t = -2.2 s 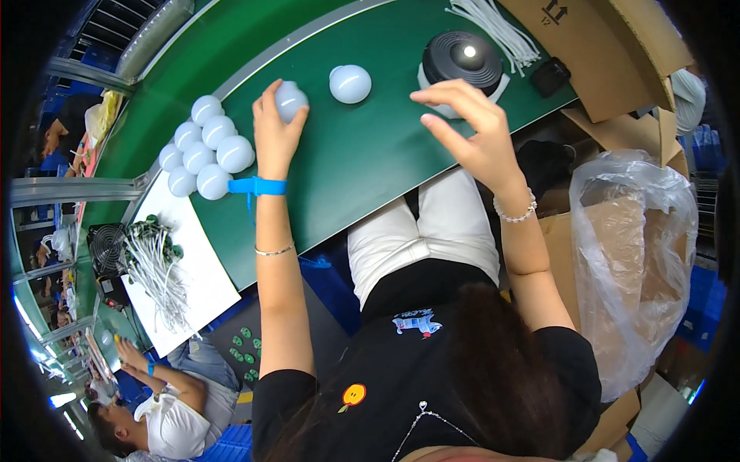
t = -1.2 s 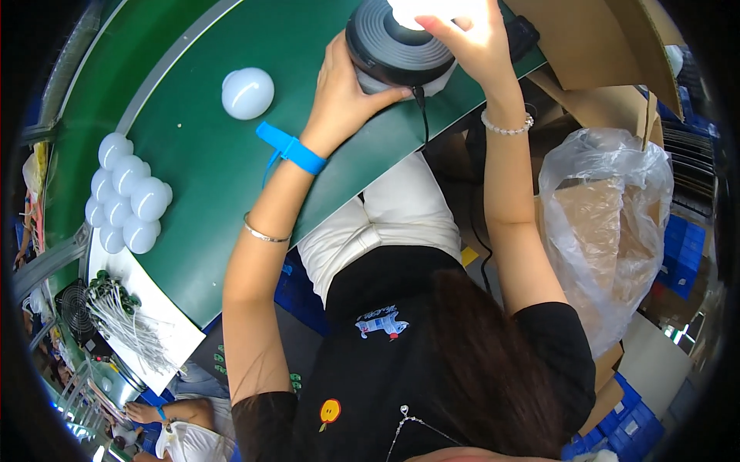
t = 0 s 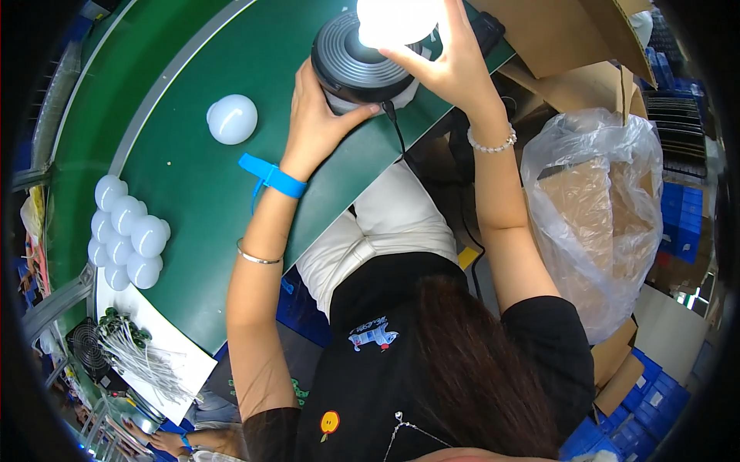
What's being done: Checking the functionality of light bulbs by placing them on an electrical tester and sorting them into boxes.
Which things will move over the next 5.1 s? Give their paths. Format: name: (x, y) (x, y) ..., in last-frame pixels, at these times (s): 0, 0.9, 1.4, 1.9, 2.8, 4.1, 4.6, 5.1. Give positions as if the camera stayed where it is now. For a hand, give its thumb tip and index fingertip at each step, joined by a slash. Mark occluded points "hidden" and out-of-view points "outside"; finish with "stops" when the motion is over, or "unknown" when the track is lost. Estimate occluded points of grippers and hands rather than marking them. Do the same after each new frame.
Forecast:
white light bulb: (397, 15) (390, 18) (383, 20) (388, 28) (396, 20) (378, 10) (388, 6) (367, 7)
right hand: (377, 51)/outside (406, 8)/outside (391, 8)/outside (380, 31)/outside (426, 10)/outside (390, 45)/outside (374, 43)/outside (360, 47)/outside

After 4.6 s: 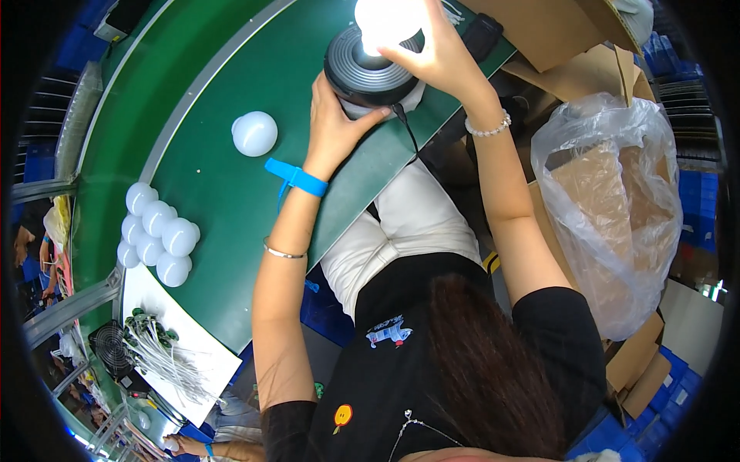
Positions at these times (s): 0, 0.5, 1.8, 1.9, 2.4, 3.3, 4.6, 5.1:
white light bulb: (388, 17) (369, 20) (228, 268) (219, 284) (150, 276) stops
white light bulb: (254, 133) (254, 133) (254, 133) (254, 133) (254, 133) (268, 148) (281, 192) (313, 196)
left hand: (387, 114)/(337, 63) (384, 112)/(335, 64) (262, 252)/(217, 253) (245, 264)/(203, 272) (163, 266)/(135, 269) (258, 275)/(246, 269) (278, 214)/(287, 197) (303, 206)/(299, 198)
right hand: (380, 52)/(383, 4) (367, 57)/(376, 11) (319, 215)/(294, 177) (321, 216)/(297, 176) (317, 205)/(307, 186) (278, 170)/(245, 137) (290, 226)/(243, 184) (318, 238)/(289, 184)

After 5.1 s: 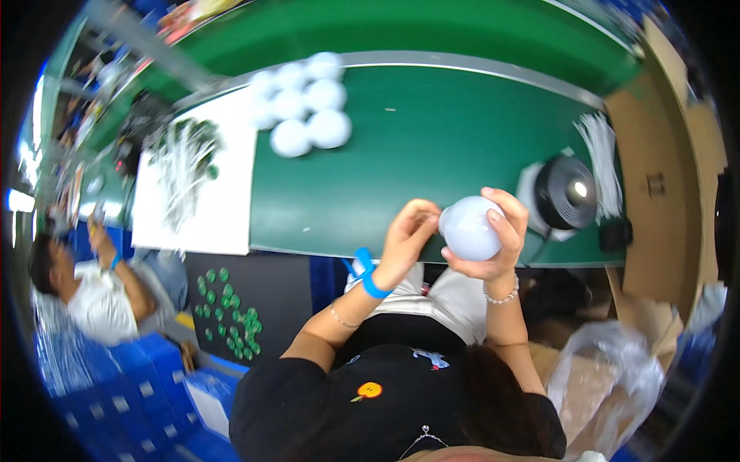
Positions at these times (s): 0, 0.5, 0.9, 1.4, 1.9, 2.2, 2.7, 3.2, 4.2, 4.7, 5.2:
white light bulb: (472, 228) (618, 218) (594, 172) (599, 190) (596, 182) (599, 193) (598, 184) (596, 188) (595, 186) (599, 188) (601, 177)
left hand: (435, 218)/(438, 211) (507, 272)/(520, 218) (518, 262)/(529, 212) stops
right hand: (437, 252)/(488, 211) (602, 224)/(643, 220) (570, 189)/(606, 160) (585, 197)/(615, 181) (573, 189)/(601, 164) (580, 199)/(614, 185) (575, 187)/(610, 169) (574, 179)/(593, 168) (586, 182)/(608, 174) (596, 202)/(606, 191) (572, 177)/(606, 155)

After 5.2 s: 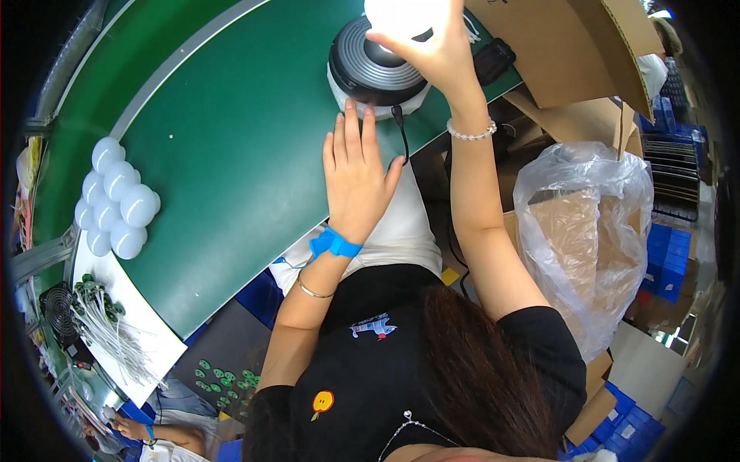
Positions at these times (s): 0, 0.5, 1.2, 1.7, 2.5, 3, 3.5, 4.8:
white light bulb: (401, 13) (405, 14) (259, 211) (134, 287) (117, 264) hidden hidden hidden
large cardboard box with plastic liner: (576, 245) (576, 245) (576, 245) (576, 245) (576, 245) (576, 247) (591, 238) (552, 276)
clear plastic liner bag: (583, 239) (583, 239) (583, 239) (583, 239) (583, 239) (588, 243) (599, 236) (558, 278)
right hand: (372, 39)/outside (383, 44)/outside (297, 205)/(263, 166) (286, 216)/(255, 173) (343, 249)/(333, 236) (591, 282)/(590, 285) (570, 312)/(556, 307) (497, 327)/(504, 330)

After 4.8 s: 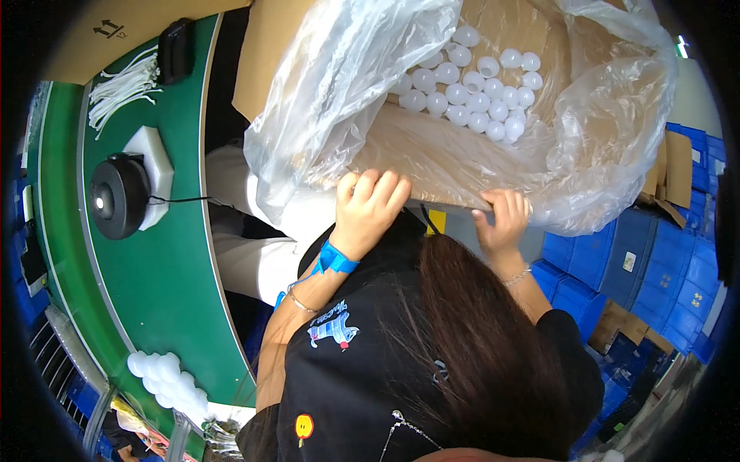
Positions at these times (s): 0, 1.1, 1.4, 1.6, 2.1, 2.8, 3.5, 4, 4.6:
large cardboard box with plastic liner: (462, 110) (445, 107) (444, 112) (440, 112) (434, 116) (426, 116) (426, 107) (428, 102) (423, 100)
clear plastic liner bag: (462, 110) (445, 99) (446, 104) (442, 104) (439, 110) (438, 108) (441, 100) stops
left hand: (397, 192)/(401, 184) (396, 193)/(401, 192) (397, 193)/(402, 192) (399, 193)/(402, 193) (399, 195)/(409, 187) (406, 191)/(415, 186) (408, 192)/(417, 186) (407, 194)/(419, 187) (411, 193)/(423, 185)
right hand: (471, 202)/(487, 196) (460, 112)/(463, 83) (475, 114)/(475, 88) (473, 114)/(470, 91) (479, 120)/(467, 94) (486, 114)/(471, 87) (499, 97)/(483, 72) (493, 105)/(476, 77) (479, 117)/(462, 85)

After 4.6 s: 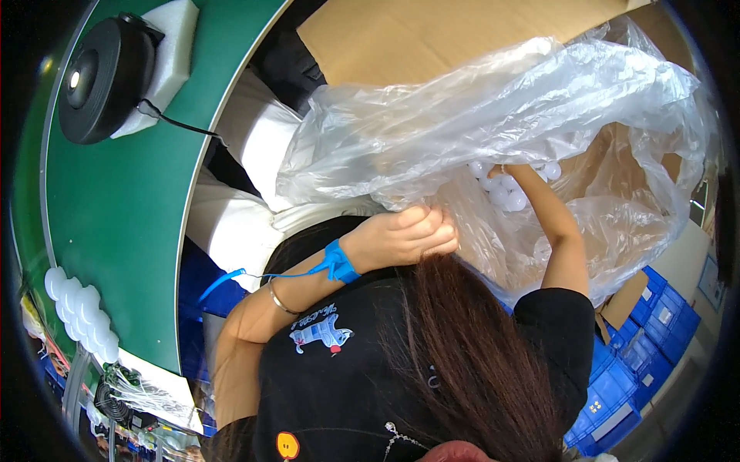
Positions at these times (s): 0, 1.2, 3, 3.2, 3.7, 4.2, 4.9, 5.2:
large cardboard box with plastic liner: (499, 159) (522, 150) (546, 146) stops
clear plastic liner bag: (499, 154) (519, 140) (564, 135) (554, 119) stops
handful of white bulbs: hidden (597, 148) (600, 218) (602, 213) (601, 208) (598, 209) (605, 206) (609, 208)
left hand: (430, 228)/(446, 227) (499, 198)/(516, 188) (559, 94)/(561, 50) (452, 5)/outside outside outside outside (421, 7)/outside
right hand: (489, 172)/(490, 137) (619, 160)/(600, 137) (623, 219)/(609, 206) (625, 217)/(612, 203) (624, 219)/(609, 201) (621, 216)/(604, 201) (626, 213)/(613, 197) (629, 216)/(617, 200)

